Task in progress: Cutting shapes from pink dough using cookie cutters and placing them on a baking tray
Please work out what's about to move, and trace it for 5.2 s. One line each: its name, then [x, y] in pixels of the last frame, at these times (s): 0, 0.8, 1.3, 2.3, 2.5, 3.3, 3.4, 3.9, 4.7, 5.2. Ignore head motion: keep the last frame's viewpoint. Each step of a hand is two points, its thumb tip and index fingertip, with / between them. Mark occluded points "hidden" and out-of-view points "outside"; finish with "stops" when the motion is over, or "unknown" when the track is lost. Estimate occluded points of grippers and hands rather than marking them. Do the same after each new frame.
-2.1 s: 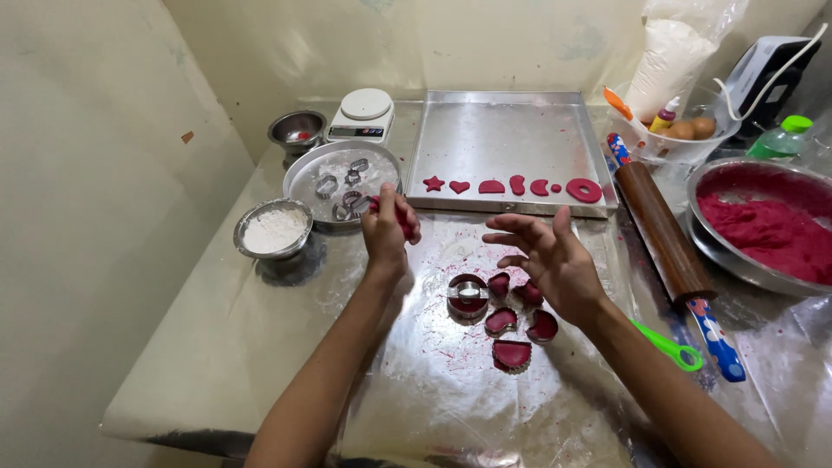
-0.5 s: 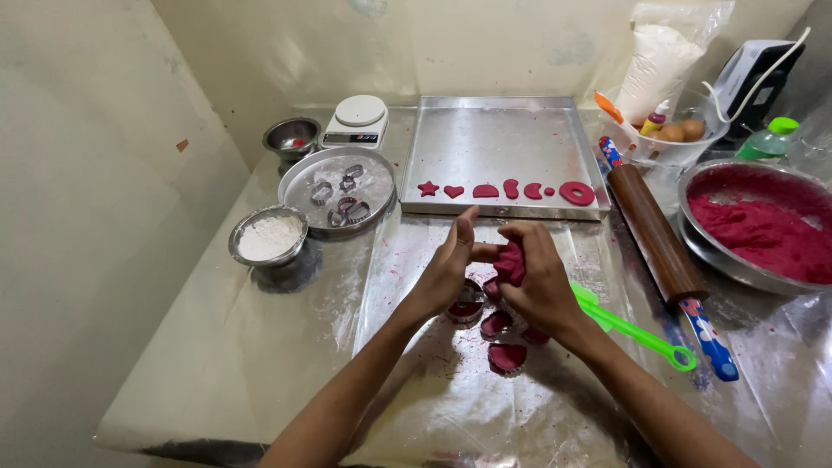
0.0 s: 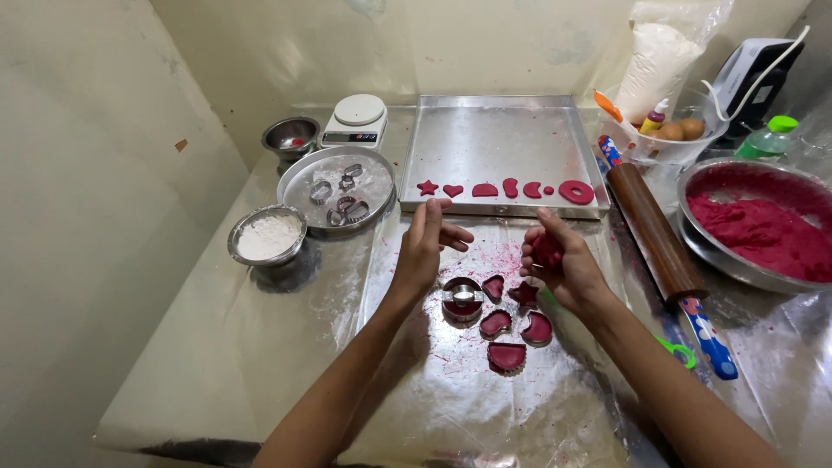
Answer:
lump of pink dough: [547, 252] [546, 252] [496, 245] [410, 232] [410, 243] [442, 227] [458, 234] [498, 262] [534, 249] [505, 254]
left hand: [433, 200]/[453, 205] [491, 241]/[491, 224] [502, 253]/[497, 208] [422, 204]/[424, 194] [409, 197]/[423, 218] [447, 217]/[435, 207] [466, 232]/[440, 205] [492, 242]/[475, 215] [454, 208]/[460, 212] [520, 278]/[518, 220]
right hand: [543, 210]/[527, 238] [550, 202]/[532, 256] [558, 216]/[475, 240] [580, 199]/[530, 221] [579, 201]/[531, 223] [485, 271]/[485, 227] [478, 276]/[477, 220] [493, 283]/[489, 230] [512, 259]/[525, 251] [545, 208]/[487, 231]

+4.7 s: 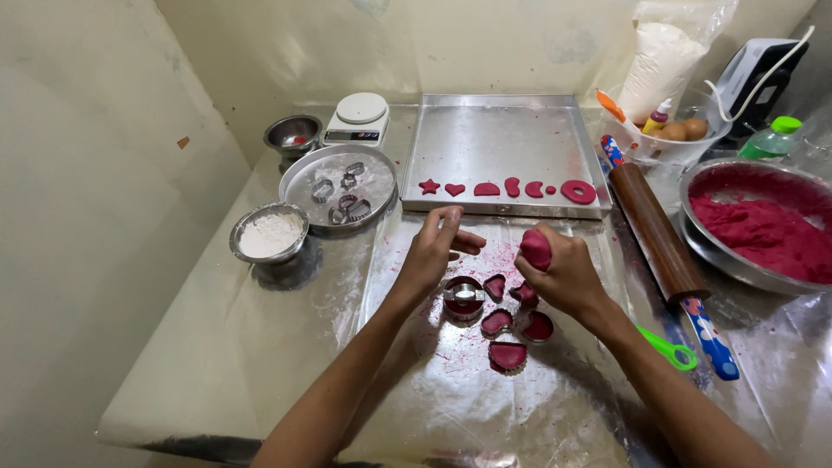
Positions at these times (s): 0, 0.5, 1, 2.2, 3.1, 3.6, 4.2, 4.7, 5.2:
lump of pink dough: [536, 250] [507, 254] [465, 241] [467, 236] [530, 255] [549, 235] [517, 244] [492, 252] [484, 256]
left hand: [457, 208]/[462, 211] [521, 278]/[520, 220] [492, 242]/[480, 224] [476, 230]/[468, 215] [457, 214]/[459, 210] [469, 226]/[469, 217] [512, 273]/[518, 225] [506, 267]/[497, 232] [480, 277]/[483, 235]
right hand: [514, 259]/[527, 251] [547, 208]/[489, 231] [540, 217]/[478, 243] [479, 277]/[479, 222] [513, 259]/[523, 246] [527, 224]/[525, 230] [552, 217]/[488, 229] [555, 213]/[499, 224] [544, 221]/[498, 225]

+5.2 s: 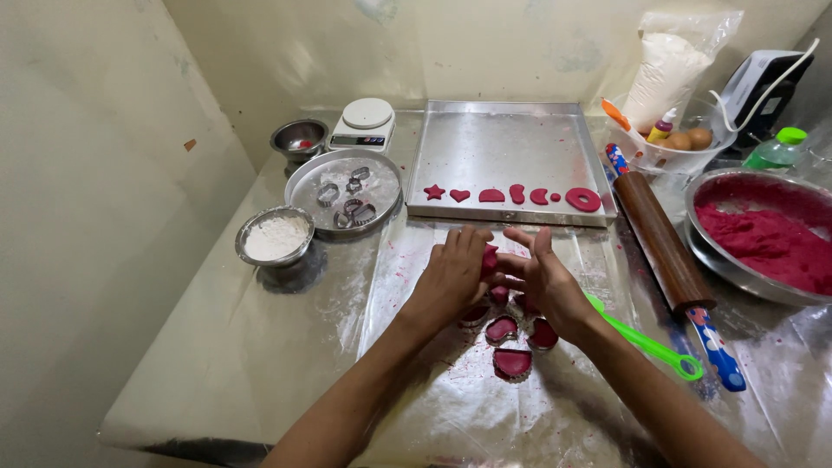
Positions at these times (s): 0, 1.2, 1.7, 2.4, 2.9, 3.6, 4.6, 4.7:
lump of pink dough: [487, 261] [453, 252] [476, 250] [503, 270] [520, 264] [524, 250] [491, 264] [485, 260]
left hand: [483, 282]/[488, 241] [480, 235]/[460, 267] [471, 234]/[482, 234] [500, 246]/[495, 226] [476, 229]/[479, 226] [507, 274]/[510, 226] [509, 281]/[500, 244] [502, 280]/[494, 244]
right hand: [549, 227]/[503, 231] [531, 234]/[510, 230] [478, 291]/[486, 227] [496, 284]/[501, 252] [508, 277]/[514, 261] [536, 227]/[504, 238] [513, 245]/[512, 230] [514, 244]/[513, 230]

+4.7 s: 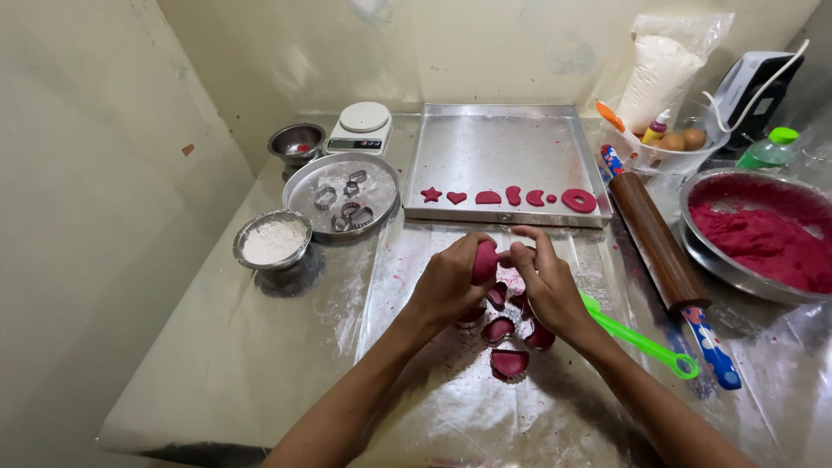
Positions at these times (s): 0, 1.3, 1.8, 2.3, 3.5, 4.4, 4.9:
lump of pink dough: [484, 261] [500, 265] [515, 270] [524, 260] [479, 260] [465, 237] [498, 268]
left hand: [501, 281]/[492, 246] [509, 275]/[495, 229] [472, 239]/[466, 215] [483, 245]/[485, 218] [483, 272]/[479, 245] [476, 226]/[480, 240] [512, 269]/[492, 240]
right hand: [511, 245]/[511, 231] [497, 290]/[495, 236] [509, 288]/[518, 256] [508, 275]/[511, 267] [530, 232]/[475, 253] [485, 282]/[489, 226] [492, 283]/[486, 238]

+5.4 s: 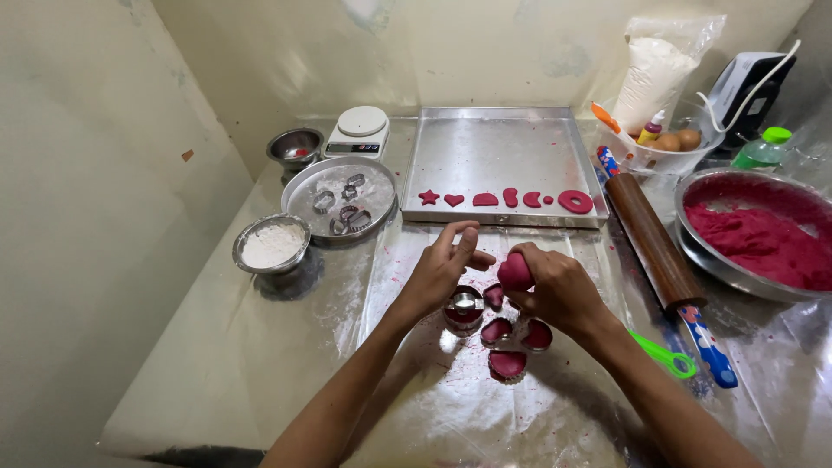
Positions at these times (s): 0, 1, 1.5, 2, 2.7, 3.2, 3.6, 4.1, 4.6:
lump of pink dough: [515, 270] [505, 254] [505, 269] [499, 263] [402, 255] [412, 242] [406, 253] [465, 245] [488, 257]
left hand: [477, 228]/[480, 226] [503, 297]/[510, 230] [505, 301]/[513, 241] [500, 287]/[508, 245] [408, 211]/[406, 239] [433, 231]/[413, 257] [393, 206]/[405, 238] [442, 224]/[448, 221] [484, 244]/[494, 230]
right hand: [510, 292]/[514, 258] [492, 262]/[490, 245] [491, 283]/[497, 260] [484, 278]/[492, 255] [533, 231]/[533, 228] [516, 247]/[524, 236] [516, 249]/[522, 242] [482, 271]/[478, 245] [495, 259]/[489, 254]

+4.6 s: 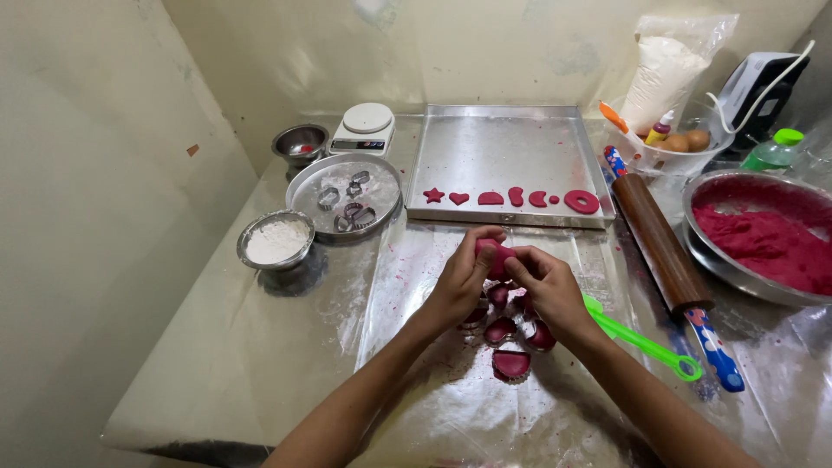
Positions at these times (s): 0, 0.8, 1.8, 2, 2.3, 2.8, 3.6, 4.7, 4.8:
lump of pink dough: [495, 257] [428, 246] hidden hidden hidden hidden [411, 257] stops
star-shaped metal cookie cutter: [524, 304] [527, 301] [530, 289] [545, 266] [564, 253] stops
green plastic spatula: [630, 335] [630, 335] [630, 335] [630, 335] [630, 335] [620, 337] [636, 299] [617, 286] [626, 285]
left hand: [491, 244]/[501, 230] [440, 238]/[425, 240] [437, 242]/[421, 232] [440, 246]/[425, 234] [450, 259]/[431, 235] [452, 260]/[431, 228] [471, 262]/[469, 249] [504, 296]/[502, 289] [504, 293]/[502, 289]
right hand: [502, 259]/[496, 254] [524, 309]/[520, 297] [537, 302]/[529, 287] [549, 275]/[543, 257] [569, 265]/[569, 238] [609, 345]/[625, 339] [608, 297]/[628, 307] [582, 291]/[612, 297] [591, 288]/[615, 299]

